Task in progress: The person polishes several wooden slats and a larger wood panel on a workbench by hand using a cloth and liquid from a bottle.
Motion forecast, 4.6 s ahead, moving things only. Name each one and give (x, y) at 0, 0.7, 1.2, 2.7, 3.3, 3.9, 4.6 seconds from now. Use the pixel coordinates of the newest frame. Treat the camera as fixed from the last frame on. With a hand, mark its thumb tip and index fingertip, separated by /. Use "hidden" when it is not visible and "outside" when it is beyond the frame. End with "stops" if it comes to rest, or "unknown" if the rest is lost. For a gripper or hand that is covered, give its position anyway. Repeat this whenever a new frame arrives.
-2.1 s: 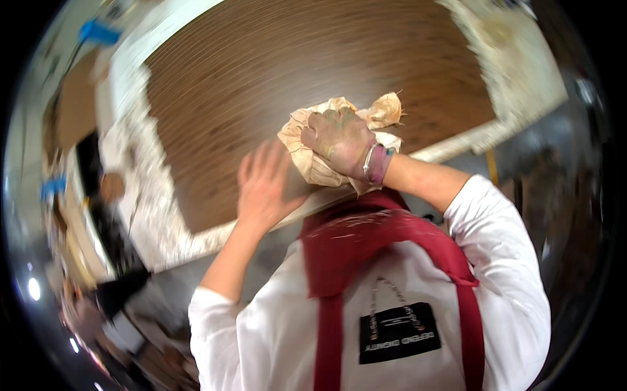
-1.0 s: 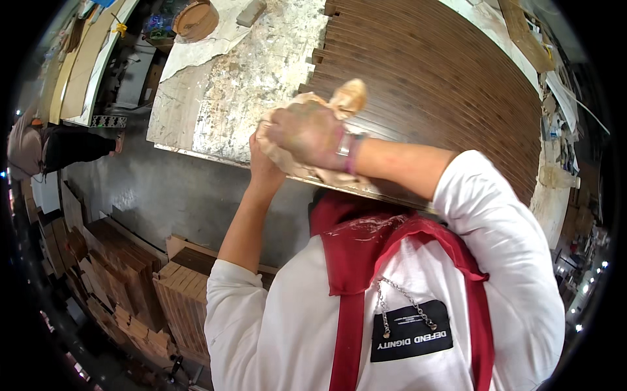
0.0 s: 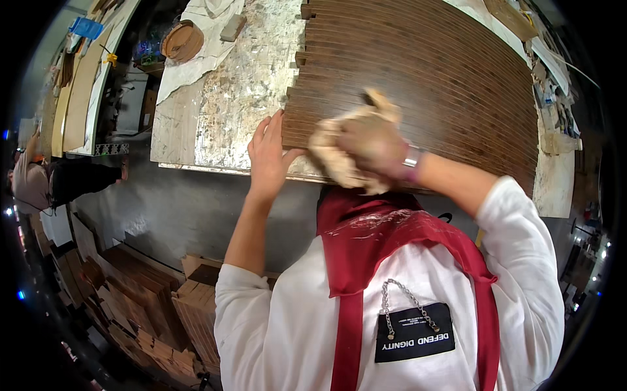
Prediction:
beige polishing cloth: (351, 142) (427, 155) (425, 155) (531, 198) (513, 202) (529, 191) (540, 199)
left hand: (295, 146)/(281, 116) (291, 141)/(283, 123) (286, 142)/(280, 125) (269, 142)/(259, 112) (520, 182)/(514, 174) (552, 178)/(548, 175) (556, 184)/(552, 190)
right hand: (346, 147)/(343, 144) (429, 157)/(424, 143) (426, 156)/(423, 142) (547, 191)/(551, 179) (514, 205)/(515, 187) (540, 206)/(535, 192) (531, 200)/(537, 194)

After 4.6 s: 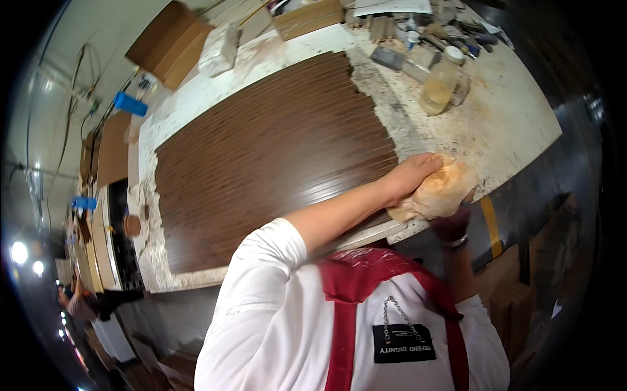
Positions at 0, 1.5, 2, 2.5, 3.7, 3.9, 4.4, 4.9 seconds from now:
beige polishing cloth: (438, 190) (472, 162) (464, 170) (464, 172) (436, 152) (349, 183) (412, 157) (424, 138)
clear plastic bottle of yellowish liquid: (441, 84) (449, 118) (432, 112) (434, 116) (446, 93) stops
left hand: (439, 155)/(449, 163) (422, 110)/(452, 97) (420, 100)/(450, 104) (431, 106)/(458, 115) (264, 229)/(248, 180) (259, 261)/(242, 221) (263, 256)/(249, 216) (267, 258)/(251, 218)
right hand: (432, 197)/(442, 180) (494, 159)/(478, 136) (497, 180)/(479, 155) (493, 177)/(477, 155) (437, 174)/(440, 155) (351, 182)/(346, 172) (411, 165)/(409, 154) (417, 148)/(424, 137)

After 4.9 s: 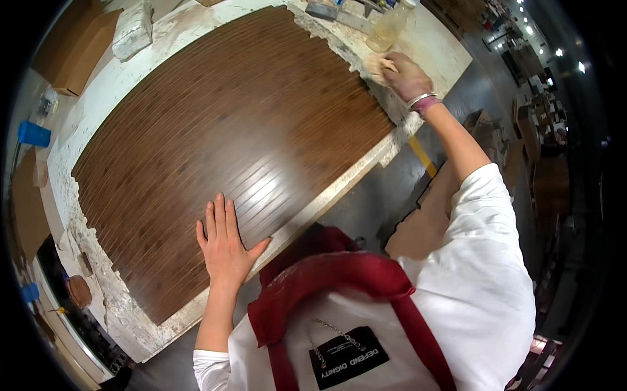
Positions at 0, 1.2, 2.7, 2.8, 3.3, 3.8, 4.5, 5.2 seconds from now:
beige polishing cloth: (383, 66) (334, 154) (330, 145) (289, 177) (175, 274) (162, 284) (165, 280) (135, 272)
left hand: (264, 242)/(228, 201) (212, 278)/(166, 254) (183, 300)/(137, 295) (180, 309)/(142, 306) (179, 302)/(148, 297) (174, 301)/(148, 295) (176, 302)/(152, 296) (182, 303)/(148, 290)
right hand: (380, 75)/(381, 66) (320, 168)/(317, 156) (331, 145)/(328, 136) (298, 188)/(289, 176) (199, 305)/(192, 306) (176, 312)/(172, 313) (183, 307)/(181, 308) (145, 299)/(140, 302)

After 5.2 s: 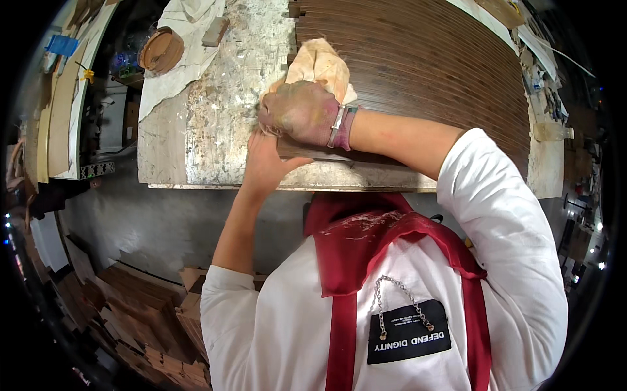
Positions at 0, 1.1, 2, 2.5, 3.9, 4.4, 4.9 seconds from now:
beige polishing cloth: (312, 86) (401, 123) (491, 149) (511, 155) (339, 57) (415, 66) (325, 30)
left hand: (304, 160)/(283, 115) (290, 161)/(289, 104) (287, 158)/(289, 103) (367, 142)/(376, 101) (255, 61)/(279, 59) (237, 56)/(263, 46) (232, 45)/(258, 37)
right hand: (280, 119)/(269, 117) (382, 143)/(379, 137) (476, 160)/(477, 158) (499, 159)/(498, 157) (324, 93)/(320, 93) (410, 91)/(405, 89) (310, 57)/(307, 57)

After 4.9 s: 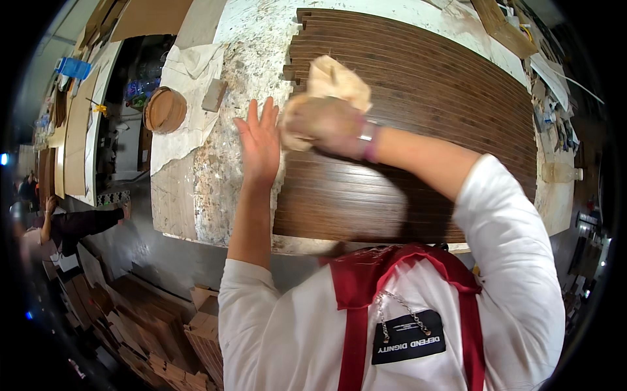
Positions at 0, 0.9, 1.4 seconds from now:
beige polishing cloth: (323, 100) (326, 78) (524, 169)
left hand: (230, 117)/(259, 99) (246, 95)/(264, 93) (355, 111)/(350, 78)
right hand: (307, 131)/(304, 131) (283, 106)/(287, 104) (517, 145)/(511, 149)

